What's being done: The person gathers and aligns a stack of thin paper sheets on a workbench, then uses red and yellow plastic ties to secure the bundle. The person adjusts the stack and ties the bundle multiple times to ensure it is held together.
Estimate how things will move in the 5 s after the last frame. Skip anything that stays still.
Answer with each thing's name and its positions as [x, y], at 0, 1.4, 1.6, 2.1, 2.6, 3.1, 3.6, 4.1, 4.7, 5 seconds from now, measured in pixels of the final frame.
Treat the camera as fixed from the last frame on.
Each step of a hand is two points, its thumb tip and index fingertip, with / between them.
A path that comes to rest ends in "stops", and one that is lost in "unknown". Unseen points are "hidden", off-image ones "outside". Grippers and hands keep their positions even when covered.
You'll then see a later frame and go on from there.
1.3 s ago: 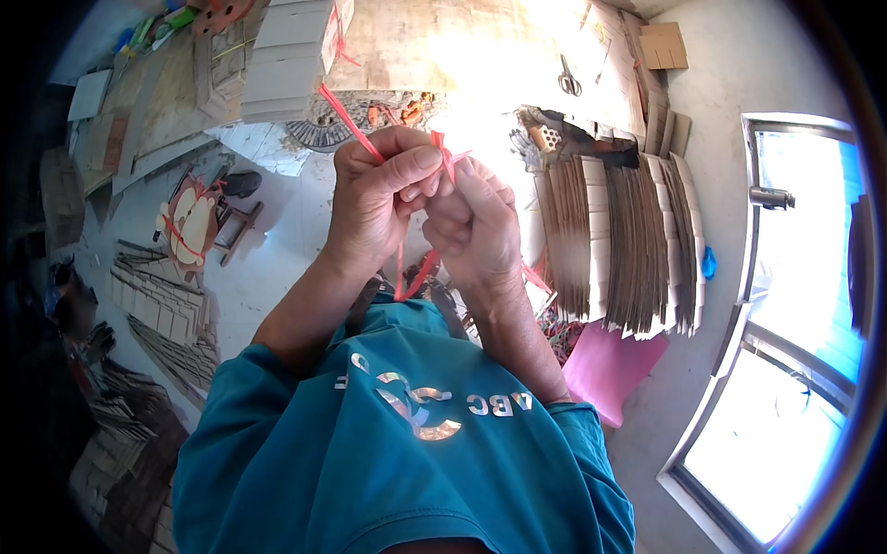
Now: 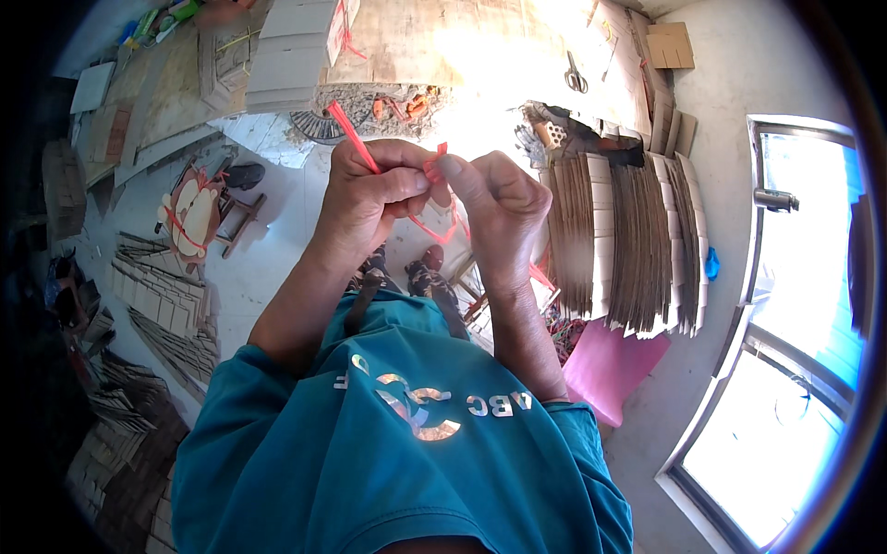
red plastic tie strands: [427, 187] [436, 203] [399, 271] [416, 292] [388, 276] [402, 286] [411, 352] [413, 275] [393, 243] [413, 202]
left hand: [422, 178]/[440, 164] [416, 202]/[432, 199] [373, 280]/[387, 282] [408, 303]/[410, 306] [407, 298]/[431, 299] [421, 312]/[424, 321] [390, 360]/[384, 365] [273, 246]/[275, 244] [194, 211]/[197, 209] [351, 181]/[356, 179]
right hand: [444, 161]/[462, 189] [455, 209]/[462, 247] [432, 298]/[449, 325] [465, 299]/[455, 334] [477, 281]/[466, 311] [462, 284]/[457, 318] [489, 305]/[483, 345] [585, 305]/[567, 314] [607, 294]/[601, 304] [501, 252]/[522, 207]

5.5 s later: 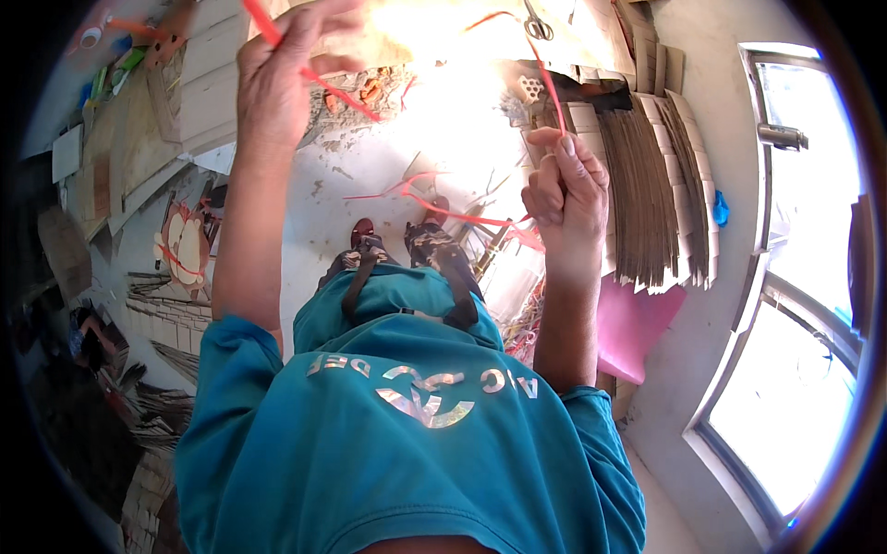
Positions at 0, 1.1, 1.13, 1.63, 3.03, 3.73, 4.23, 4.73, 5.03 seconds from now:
red plastic tie strands: [543, 76] [544, 99] [545, 98] [517, 103] [515, 115] [541, 11] outside outside outside
left hand: [315, 6]/outside outside outside [254, 3]/[272, 1] outside/[494, 12] outside outside outside outside
right hand: [568, 142]/[535, 137] [614, 212]/[608, 214] [627, 215]/[621, 218] [643, 206]/[639, 213] [551, 214]/[564, 176] [592, 93]/[585, 110] [555, 18]/[556, 34] [529, 16]/[528, 21] [566, 24]/[561, 19]

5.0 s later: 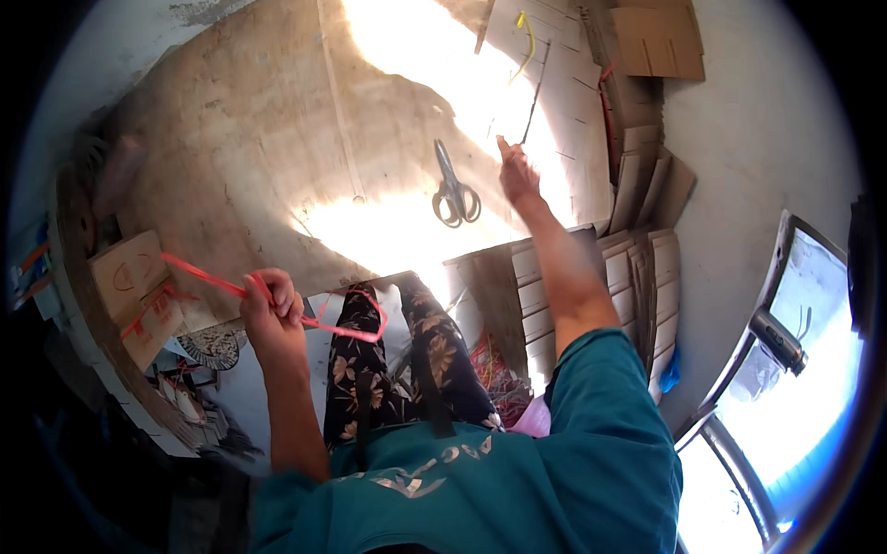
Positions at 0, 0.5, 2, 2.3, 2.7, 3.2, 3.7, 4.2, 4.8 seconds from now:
red plastic tie strands: [322, 325] [340, 313] [224, 396] [204, 472] [242, 517] [221, 532] [253, 537] [231, 502] [249, 538]
yellow plastic tie: [529, 46] [529, 46] [304, 314] [293, 394] [203, 402] [292, 439] [307, 436] [298, 430] [333, 458]
left hand: [242, 274]/[278, 286] [266, 282]/[303, 296] [271, 389]/[281, 368] [234, 487]/[249, 470] [195, 517]/[201, 503] outside/[286, 548] outside/[322, 544] [277, 522]/[297, 511] outside/[321, 552]
right hand: [503, 159]/[497, 144] [479, 131]/[478, 128] [331, 389]/[324, 381] [317, 486]/[306, 475] [378, 543]/outside outside [330, 552]/[325, 545] outside outside/[377, 551]

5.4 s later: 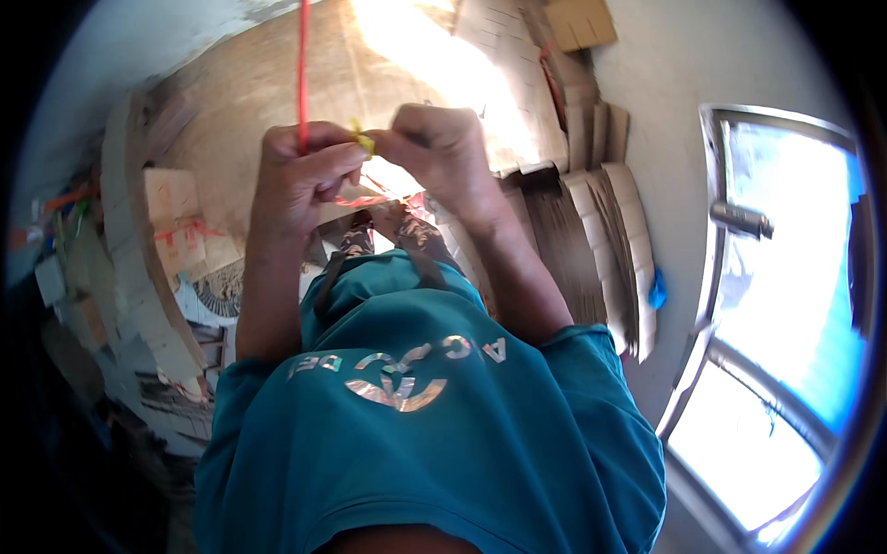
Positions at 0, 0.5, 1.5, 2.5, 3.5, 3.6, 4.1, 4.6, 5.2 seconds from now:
red plastic tie strands: [304, 145] [356, 224] [352, 171] [319, 208] [282, 194] [277, 192] [263, 182] [359, 177] [352, 174]
yellow plastic tie: [362, 141] [395, 210] [398, 135] [276, 136] [243, 161] [239, 161] [230, 156] [222, 165] [218, 236]
left hand: [353, 148]/[363, 150] [338, 198]/[353, 202] [360, 178]/[382, 179] [277, 143]/[299, 143] [169, 142]/[191, 136] [163, 142]/[189, 139] [125, 156]/[144, 156] [126, 191]/[140, 186] [149, 300]/[160, 292]
right hand: [372, 142]/[403, 156] [430, 195]/[447, 218] [477, 146]/[467, 156] [366, 217]/[368, 223] [379, 206]/[386, 217] [378, 206]/[385, 217] [453, 207]/[461, 211] [571, 187]/[576, 193] [448, 148]/[441, 143]

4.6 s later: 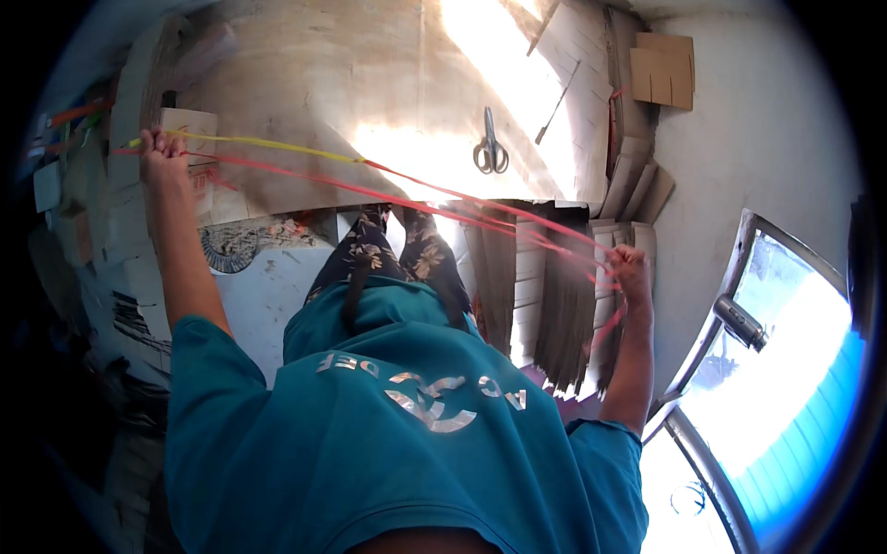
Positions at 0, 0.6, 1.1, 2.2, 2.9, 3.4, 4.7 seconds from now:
red plastic tie strands: [416, 205] [396, 171] [374, 120] [383, 83] [392, 108] [443, 97] [443, 97]
yellow plastic tie: [256, 141] [232, 200] [287, 106] [318, 75] [318, 75] [318, 75] hidden
scissors: [489, 147] [488, 147] [532, 150] hidden hidden [533, 149] [533, 149]
left hand: [138, 131]/[155, 130] [145, 251]/[157, 243] [199, 137]/[212, 131] [313, 133]/[309, 110] [308, 152]/[303, 133] [322, 197]/[318, 173] [433, 213]/[437, 204]
right hand: [606, 253]/[608, 260] [493, 162]/[488, 153] [528, 135]/[531, 134] [479, 93]/[475, 81] [482, 108]/[477, 106] [451, 201]/[447, 194] [600, 347]/[614, 346]

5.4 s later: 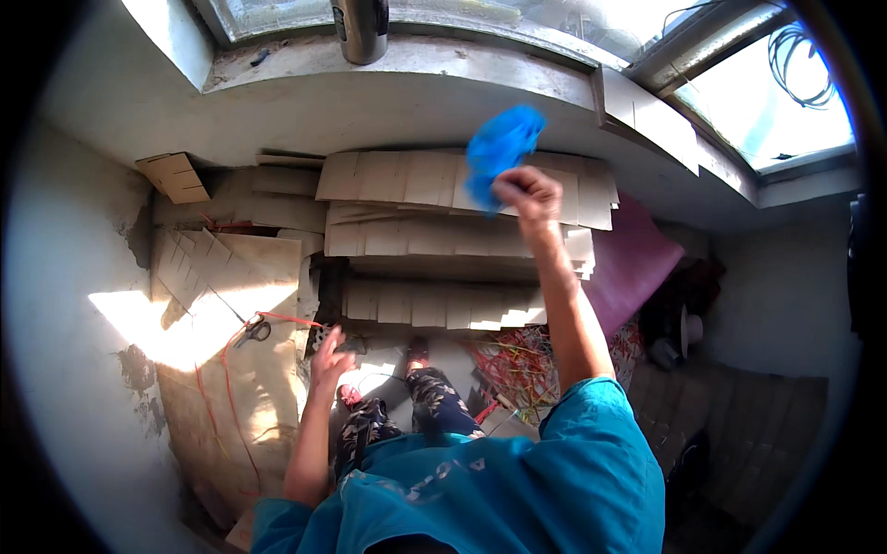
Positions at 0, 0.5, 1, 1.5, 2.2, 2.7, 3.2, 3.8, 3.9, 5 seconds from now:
blue plastic bag: [499, 152] [469, 214] [615, 68] [565, 94] [629, 41] [606, 67] [593, 72] [585, 74] [585, 74] hidden
left hand: [350, 361]/[337, 333] [426, 262]/[425, 238] [335, 367]/[337, 361] [345, 382]/[344, 375] [347, 390]/[350, 382] [352, 388]/[355, 382] [351, 389]/[354, 382] [351, 388]/[352, 381] [350, 390]/[351, 383] [444, 221]/[463, 179]
right hand: [499, 187]/[499, 181] [507, 215]/[496, 206] [633, 77]/[644, 49] [582, 74]/[576, 54] [628, 47]/[630, 35] [614, 32]/[628, 50] [606, 41]/[609, 60] [611, 34]/[606, 43] [604, 37]/[596, 52] [462, 328]/[461, 326]

